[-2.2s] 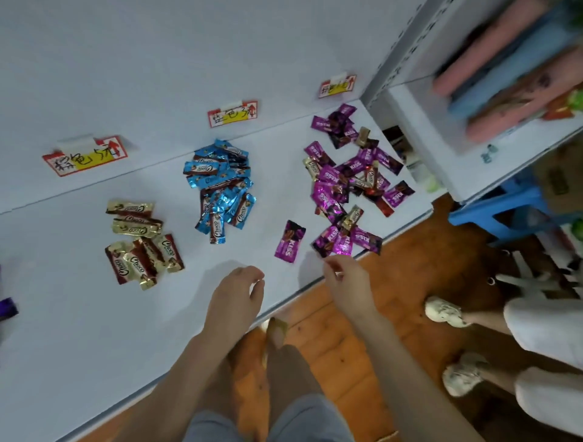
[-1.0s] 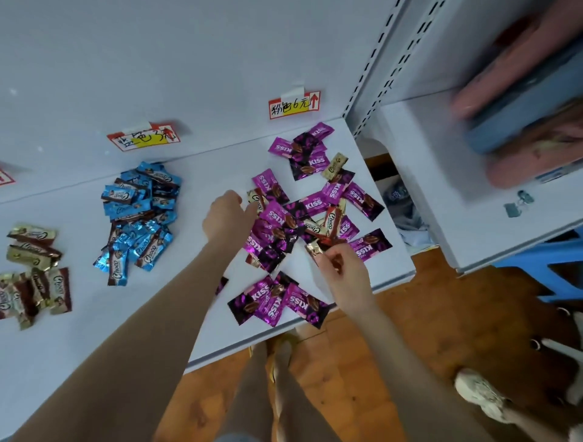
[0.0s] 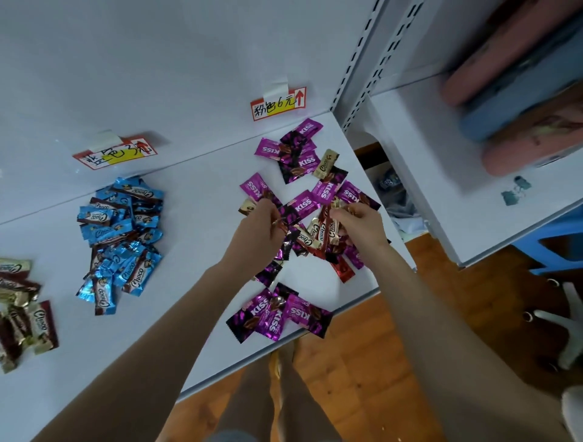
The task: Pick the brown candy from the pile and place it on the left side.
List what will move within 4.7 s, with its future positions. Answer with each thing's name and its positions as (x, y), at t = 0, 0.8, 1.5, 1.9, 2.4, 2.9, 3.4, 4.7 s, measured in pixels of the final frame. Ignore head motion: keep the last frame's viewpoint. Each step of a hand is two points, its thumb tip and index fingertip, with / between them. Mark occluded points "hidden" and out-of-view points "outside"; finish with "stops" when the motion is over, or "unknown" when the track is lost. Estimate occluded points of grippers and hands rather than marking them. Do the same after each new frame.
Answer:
bunch of gold-brown Choco candies: (339, 206) (339, 203) (372, 204) (382, 207) (341, 203) (292, 208) (279, 204) (365, 235)
bunch of gold-brown Choco candies: (276, 221) (297, 218) (312, 216) (328, 157) (255, 176) (249, 205) (211, 219) (265, 252)
left hand: (273, 222)/(276, 219) (307, 228)/(296, 229) (317, 212)/(311, 212) (329, 158)/(314, 155) (259, 181)/(257, 183) (251, 206)/(248, 194) (216, 221)/(214, 226) (263, 254)/(262, 252)
right hand: (330, 211)/(340, 218) (322, 203)/(336, 219) (355, 213)/(358, 213) (370, 212)/(365, 212) (330, 211)/(331, 214) (279, 213)/(284, 203) (267, 208)/(275, 216) (353, 234)/(355, 228)

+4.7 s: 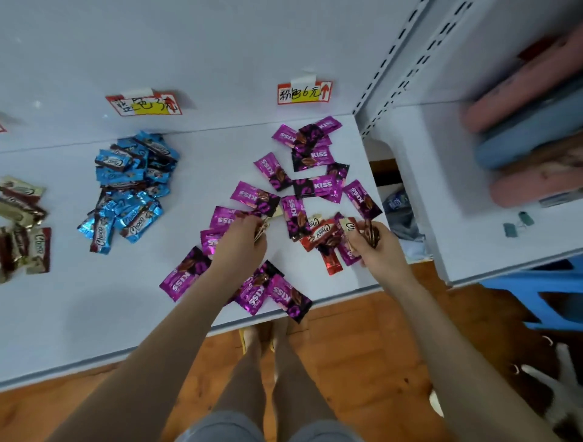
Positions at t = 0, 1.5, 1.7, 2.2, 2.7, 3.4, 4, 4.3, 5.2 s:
bunch of gold-brown Choco candies: (360, 230) (256, 213) (268, 200) (367, 216) (371, 223) (316, 216) (237, 219) (86, 291) outside
bunch of gold-brown Choco candies: (261, 228) (210, 241) (218, 238) (298, 224) (305, 225) (256, 216) (128, 294) outside outside
red Choco candy packet: (320, 234) (320, 234) (320, 234) (320, 234) (316, 226) (273, 208) (152, 281) outside outside
left hand: (259, 229)/(259, 228) (203, 227)/(213, 233) (217, 223)/(222, 229) (306, 229)/(294, 224) (306, 227)/(297, 229) (275, 220)/(267, 230) (152, 282)/(147, 300) outside outside
right hand: (349, 228)/(352, 224) (265, 210)/(261, 201) (267, 202)/(275, 210) (362, 219)/(357, 220) (356, 224)/(358, 223) (310, 222)/(315, 213) (230, 227)/(238, 223) (78, 304)/(97, 291) outside

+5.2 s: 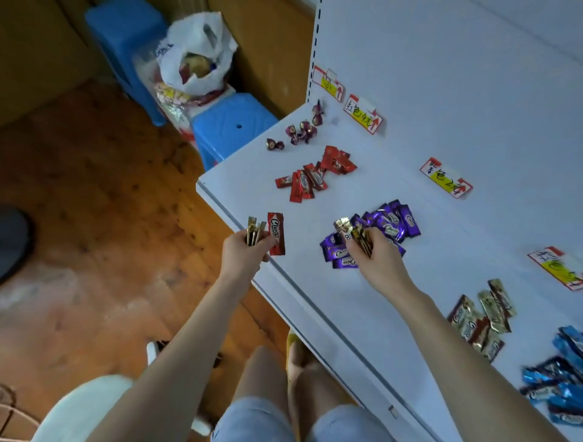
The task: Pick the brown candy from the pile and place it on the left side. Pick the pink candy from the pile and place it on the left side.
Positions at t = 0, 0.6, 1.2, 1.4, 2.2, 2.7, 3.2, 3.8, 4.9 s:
bunch of gold-brown Choco candies: (353, 234) (368, 226) (458, 318) (510, 362) (492, 318) (486, 328) stops
bunch of gold-brown Choco candies: (255, 231) (279, 174) (398, 272) (448, 323) (463, 329) (440, 331) stops
red Choco candy packet: (276, 233) (292, 176) (288, 184) (288, 184) hidden hidden hidden hidden hidden
left hand: (273, 235)/(270, 241) (286, 181)/(278, 186) (397, 280)/(396, 268) (444, 330)/(445, 312) (460, 339)/(451, 317) (505, 375)/(506, 372) outside outside outside
right hand: (348, 238)/(354, 241) (360, 226)/(367, 235) (450, 315)/(450, 328) (499, 354)/(501, 369) (482, 319)/(496, 321) (558, 393)/(552, 387) outside outside outside

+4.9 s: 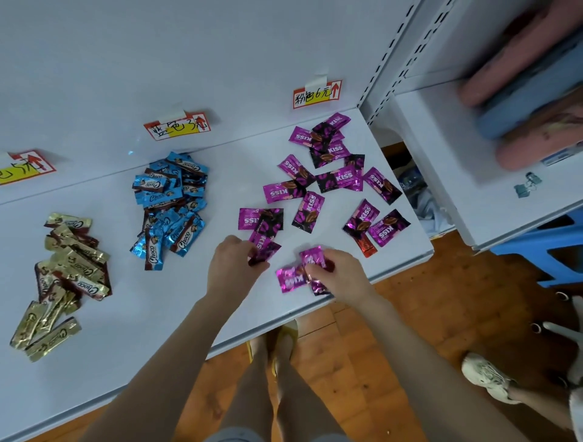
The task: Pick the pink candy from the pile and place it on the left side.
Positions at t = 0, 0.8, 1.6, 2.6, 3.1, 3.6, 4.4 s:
red Choco candy packet: (365, 245) (365, 245) (341, 236) (222, 275) outside outside outside
pink KISS candy packet: (261, 249) (305, 187) (312, 209) (312, 209) hidden hidden hidden
bunch of pink KISS candy packets: (305, 272) (351, 174) (333, 172) (333, 172) (333, 172) hidden hidden
pair of pink KISS candy packets: (375, 223) (375, 223) (362, 215) (371, 200) hidden hidden hidden
left hand: (266, 257)/(255, 250) (314, 198)/(296, 188) (338, 239)/(326, 234) (221, 288)/(218, 287) outside outside outside
right hand: (306, 262)/(312, 265) (355, 168)/(359, 170) (360, 214)/(359, 196) (284, 208)/(284, 203) outside outside outside

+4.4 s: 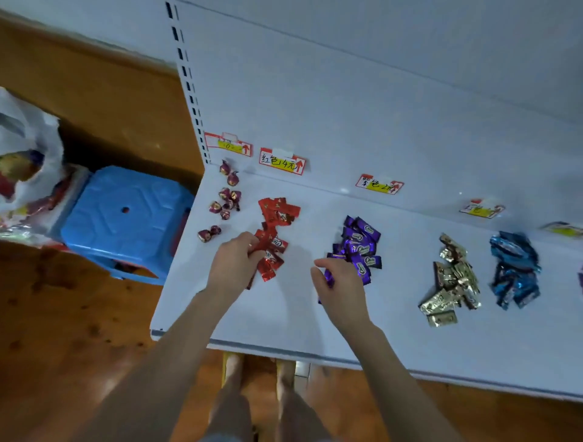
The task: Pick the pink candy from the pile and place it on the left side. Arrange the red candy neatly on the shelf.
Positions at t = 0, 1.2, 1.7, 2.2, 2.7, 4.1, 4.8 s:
bunch of round maroon foil candies: (221, 210) (221, 210) (217, 210) (227, 205) (221, 215) (196, 208) (183, 211)
round maroon foil candy: hidden hidden (233, 206) (250, 209) (241, 197) hidden (216, 207)
left hand: (259, 249)/(254, 243) (218, 234)/(195, 213) (207, 223)/(200, 205) (227, 211)/(231, 192) (229, 221)/(218, 204) (201, 210)/(190, 219) (192, 211)/(195, 212)
right hand: (314, 268)/(313, 261) (238, 219)/(235, 212) (232, 213)/(229, 198) (250, 211)/(243, 196) (233, 203)/(236, 191) (198, 205)/(195, 197) (226, 175)/(232, 163)

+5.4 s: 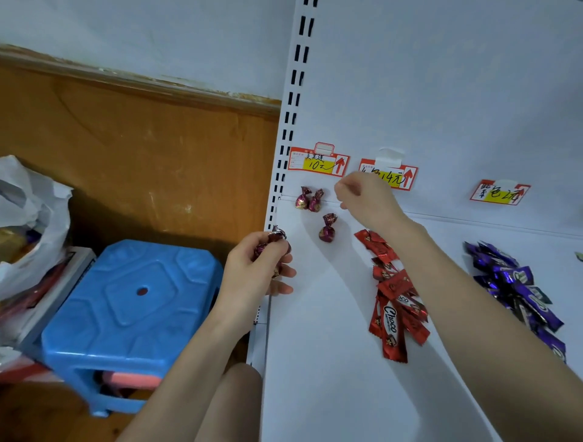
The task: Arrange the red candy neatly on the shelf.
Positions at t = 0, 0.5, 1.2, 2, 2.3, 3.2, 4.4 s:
bunch of round maroon foil candies: (271, 244) (273, 245) (263, 239) (288, 250) (284, 241) (291, 233) (282, 240)
round maroon foil candy: (327, 230) (324, 225) (302, 205) (315, 202) (315, 202) hidden hidden
round maroon foil candy: hidden hidden hidden (321, 220) (319, 218) (318, 210) (315, 208)
round maroon foil candy: hidden hidden hidden (298, 242) (289, 235) (301, 231) (317, 222)
left hand: (284, 240)/(290, 241) (286, 239)/(291, 241) (274, 235)/(281, 236) (289, 221)/(302, 233) (293, 239)/(299, 239) (303, 242)/(293, 226) (280, 221)/(282, 223)
right hand: (337, 183)/(335, 189) (319, 233)/(314, 213) (302, 212)/(300, 203) (323, 217)/(324, 216) (321, 214)/(321, 209) (326, 204)/(324, 201) (311, 225)/(316, 218)

